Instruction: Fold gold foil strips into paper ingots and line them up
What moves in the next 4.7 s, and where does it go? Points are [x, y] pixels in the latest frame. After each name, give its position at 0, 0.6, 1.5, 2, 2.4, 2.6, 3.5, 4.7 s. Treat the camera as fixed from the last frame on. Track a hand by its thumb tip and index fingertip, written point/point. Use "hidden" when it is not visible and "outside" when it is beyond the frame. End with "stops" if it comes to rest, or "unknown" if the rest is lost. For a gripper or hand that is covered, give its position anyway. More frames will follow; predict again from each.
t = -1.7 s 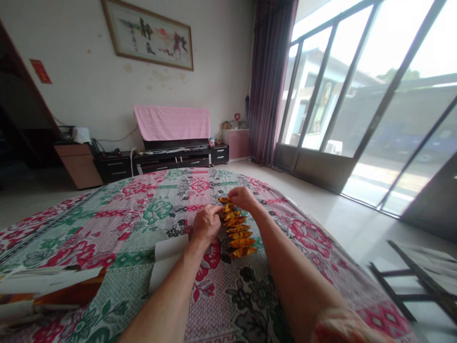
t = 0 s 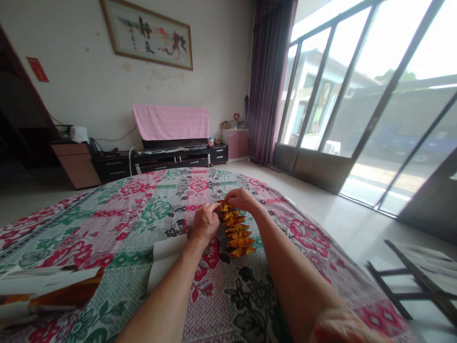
gold foil sheet with white backing: [165, 259] [165, 259] [165, 259] [165, 259] [165, 259] [162, 273] [145, 274] [132, 267]
left hand: [212, 213]/[221, 205] [212, 213]/[220, 205] [206, 206]/[212, 193] [193, 189]/[192, 175] [157, 218]/[164, 202] [150, 244]/[165, 225] [144, 265]/[154, 230] [153, 255]/[152, 226]
right hand: [231, 202]/[225, 201] [229, 201]/[224, 201] [230, 187]/[228, 194] [211, 190]/[211, 199] [184, 225]/[185, 229] [182, 234]/[187, 231] [172, 243]/[177, 227] [159, 254]/[158, 240]

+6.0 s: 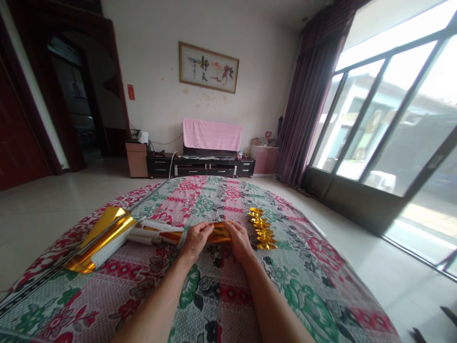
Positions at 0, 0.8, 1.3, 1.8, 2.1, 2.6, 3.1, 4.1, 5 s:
left hand: [213, 225]/[217, 222] [209, 228]/[211, 230] [210, 230]/[211, 228] [215, 241]/[211, 236] [211, 244]/[211, 236] [205, 243]/[211, 238] [202, 235]/[209, 234] [204, 237]/[211, 237] [207, 239]/[214, 238]
right hand: [227, 222]/[220, 225] [225, 229]/[222, 231] [224, 232]/[222, 229] [222, 240]/[221, 237] [224, 244]/[220, 237] [228, 241]/[220, 237] [223, 237]/[221, 236] [221, 243]/[219, 240] [223, 239]/[218, 241]

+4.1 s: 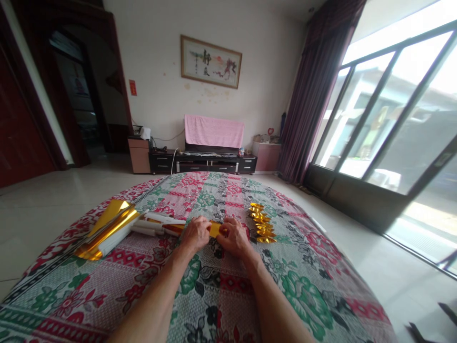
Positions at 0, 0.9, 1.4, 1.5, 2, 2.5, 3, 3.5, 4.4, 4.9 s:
left hand: [205, 230]/[212, 230] [208, 233]/[215, 232] [211, 226]/[213, 232] stops
right hand: [221, 236]/[219, 233] [223, 232]/[219, 235] [227, 227]/[223, 231] [227, 226]/[224, 231] [226, 227]/[225, 228] [227, 228]/[226, 229] [227, 227]/[225, 229] [228, 227]/[226, 227] [227, 228]/[225, 228] [224, 228]/[225, 230]

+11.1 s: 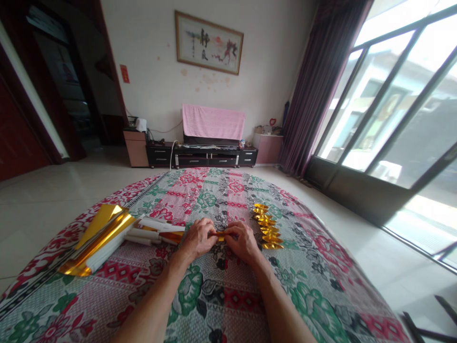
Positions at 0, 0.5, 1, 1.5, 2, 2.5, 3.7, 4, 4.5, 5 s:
left hand: [215, 237]/[215, 236] [212, 235]/[213, 237] [212, 233]/[213, 237] [211, 232]/[211, 238] [211, 232]/[211, 235] [213, 233]/[214, 234] [216, 235]/[214, 235] [211, 236]/[213, 235] [215, 235]/[213, 235] [205, 236]/[214, 235]

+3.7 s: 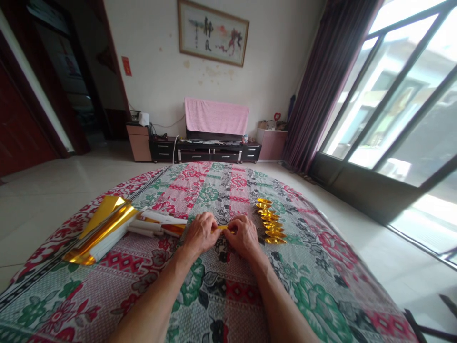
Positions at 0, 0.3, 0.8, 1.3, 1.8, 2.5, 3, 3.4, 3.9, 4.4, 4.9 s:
left hand: [219, 229]/[216, 228] [213, 230]/[215, 228] [217, 229]/[216, 229] [207, 229]/[216, 229] [213, 226]/[217, 224] [213, 228]/[221, 222] [213, 226]/[221, 219] [214, 226]/[221, 219] [217, 224]/[221, 221] [215, 219]/[218, 216] [209, 223]/[216, 220]
right hand: [226, 230]/[228, 230] [230, 229]/[228, 230] [229, 230]/[228, 229] [238, 228]/[229, 225] [234, 228]/[229, 226] [236, 231]/[231, 220] [236, 230]/[234, 227] [234, 229]/[232, 222] [234, 224]/[231, 225] [232, 233]/[228, 228] [232, 230]/[228, 229]

